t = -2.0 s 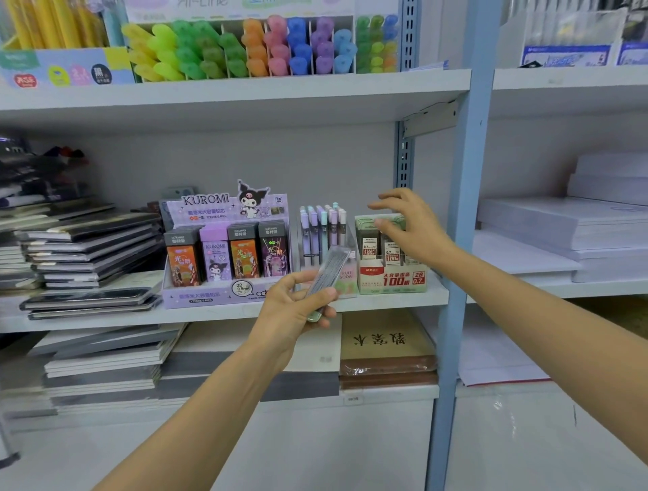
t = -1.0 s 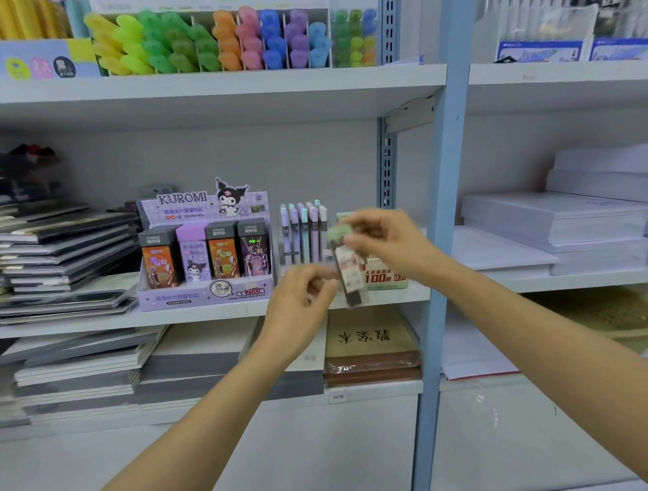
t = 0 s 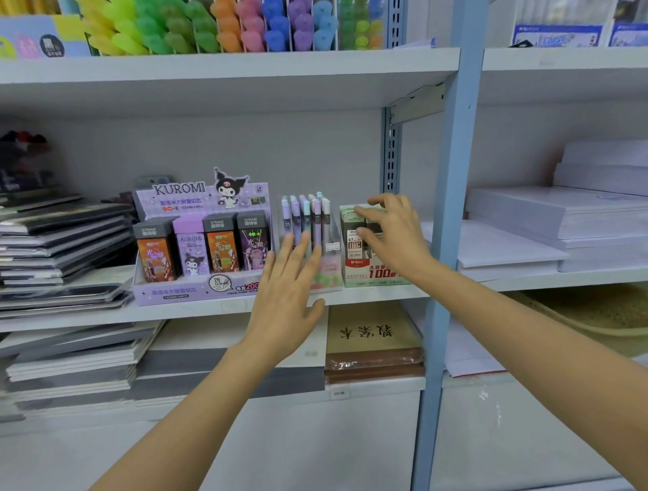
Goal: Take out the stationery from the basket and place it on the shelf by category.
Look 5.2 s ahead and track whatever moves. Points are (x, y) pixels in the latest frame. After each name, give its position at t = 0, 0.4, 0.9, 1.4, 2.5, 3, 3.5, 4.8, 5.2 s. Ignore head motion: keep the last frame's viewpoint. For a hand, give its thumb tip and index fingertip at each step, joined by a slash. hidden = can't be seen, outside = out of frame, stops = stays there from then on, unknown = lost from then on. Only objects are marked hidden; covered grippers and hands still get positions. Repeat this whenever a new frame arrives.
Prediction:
light blue mechanical pencil: hidden outside outside outside (273, 384) (326, 194) (301, 222) (305, 239) hidden
left hand: (325, 291)/(321, 235) (265, 452)/(275, 428) outside outside (282, 365)/(295, 371) (291, 288)/(289, 238) (281, 290)/(286, 243) (299, 221)/(294, 190) (337, 273)/(334, 232)
right hand: (360, 228)/(359, 205) (295, 374)/(288, 377) outside outside (275, 355)/(270, 354) (339, 175)/(335, 176) (296, 210)/(294, 211) (302, 221)/(299, 191) (373, 261)/(387, 208)

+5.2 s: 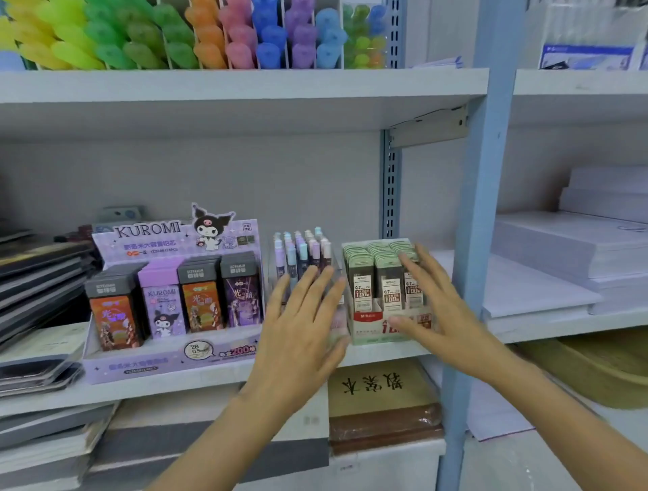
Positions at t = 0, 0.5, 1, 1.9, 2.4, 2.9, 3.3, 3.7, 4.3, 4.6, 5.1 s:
left hand: (345, 332)/(339, 280) (333, 323)/(329, 274) (355, 274)/(349, 240) (347, 277)/(340, 240) (138, 378)/(146, 345) (123, 302)/(123, 266) (122, 299)/(131, 271) (123, 300)/(112, 259) (128, 306)/(84, 257) (177, 356)/(165, 303) (198, 368)/(196, 335)
right hand: (390, 318)/(401, 250) (374, 311)/(389, 249) (378, 260)/(377, 228) (371, 263)/(376, 233) (190, 346)/(182, 308) (202, 350)/(191, 345) (173, 291)/(162, 269) (158, 287)/(157, 252) (214, 287)/(210, 241) (195, 291)/(183, 253) (216, 327)/(205, 290)

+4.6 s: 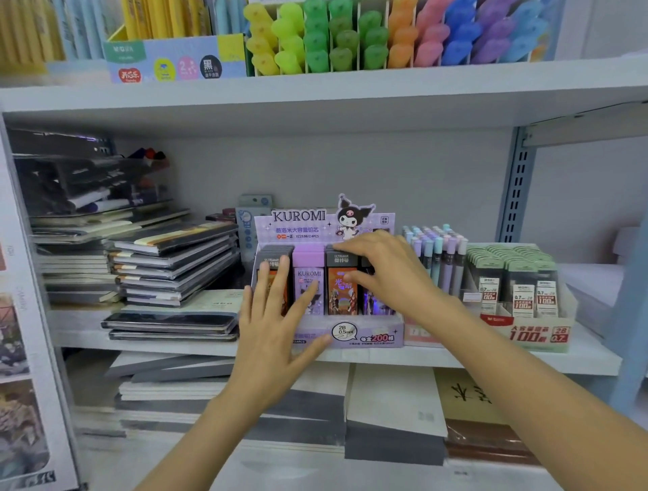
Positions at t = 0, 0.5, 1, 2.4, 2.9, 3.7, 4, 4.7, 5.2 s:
green-capped pencil lead case: (546, 297) (546, 297) (546, 297) (546, 297) (546, 297) (546, 297) (546, 297) (584, 258) (550, 295)
left hand: (328, 329)/(316, 281) (344, 343)/(338, 314) (376, 342)/(380, 323) (444, 336)/(427, 275) (463, 332)/(454, 275) (503, 336)/(488, 284) (499, 336)/(481, 286) (503, 336)/(496, 284) (497, 340)/(502, 287)
right hand: (341, 273)/(332, 238) (367, 309)/(359, 274) (429, 327)/(428, 280) (535, 294)/(528, 270) (539, 283)/(534, 242) (561, 318)/(545, 292) (546, 282)/(543, 269) (613, 228)/(623, 226) (560, 266)/(553, 256)

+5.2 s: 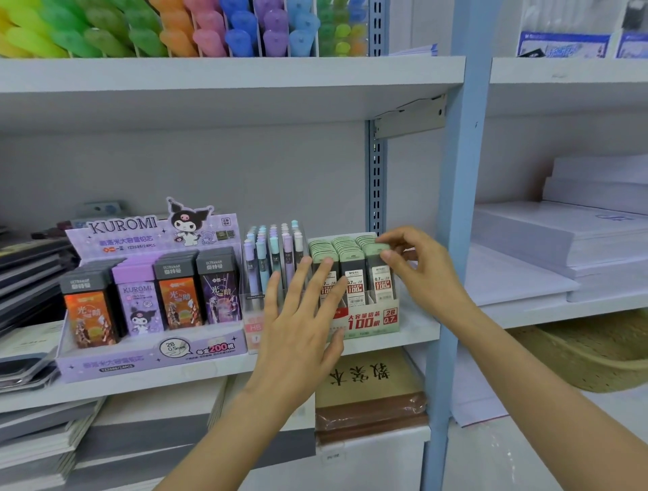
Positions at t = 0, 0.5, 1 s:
left hand: (338, 328)/(338, 277) (337, 326)/(334, 275) (314, 328)/(297, 279)
right hand: (384, 250)/(379, 242) (365, 289)/(380, 238) (361, 321)/(367, 291)

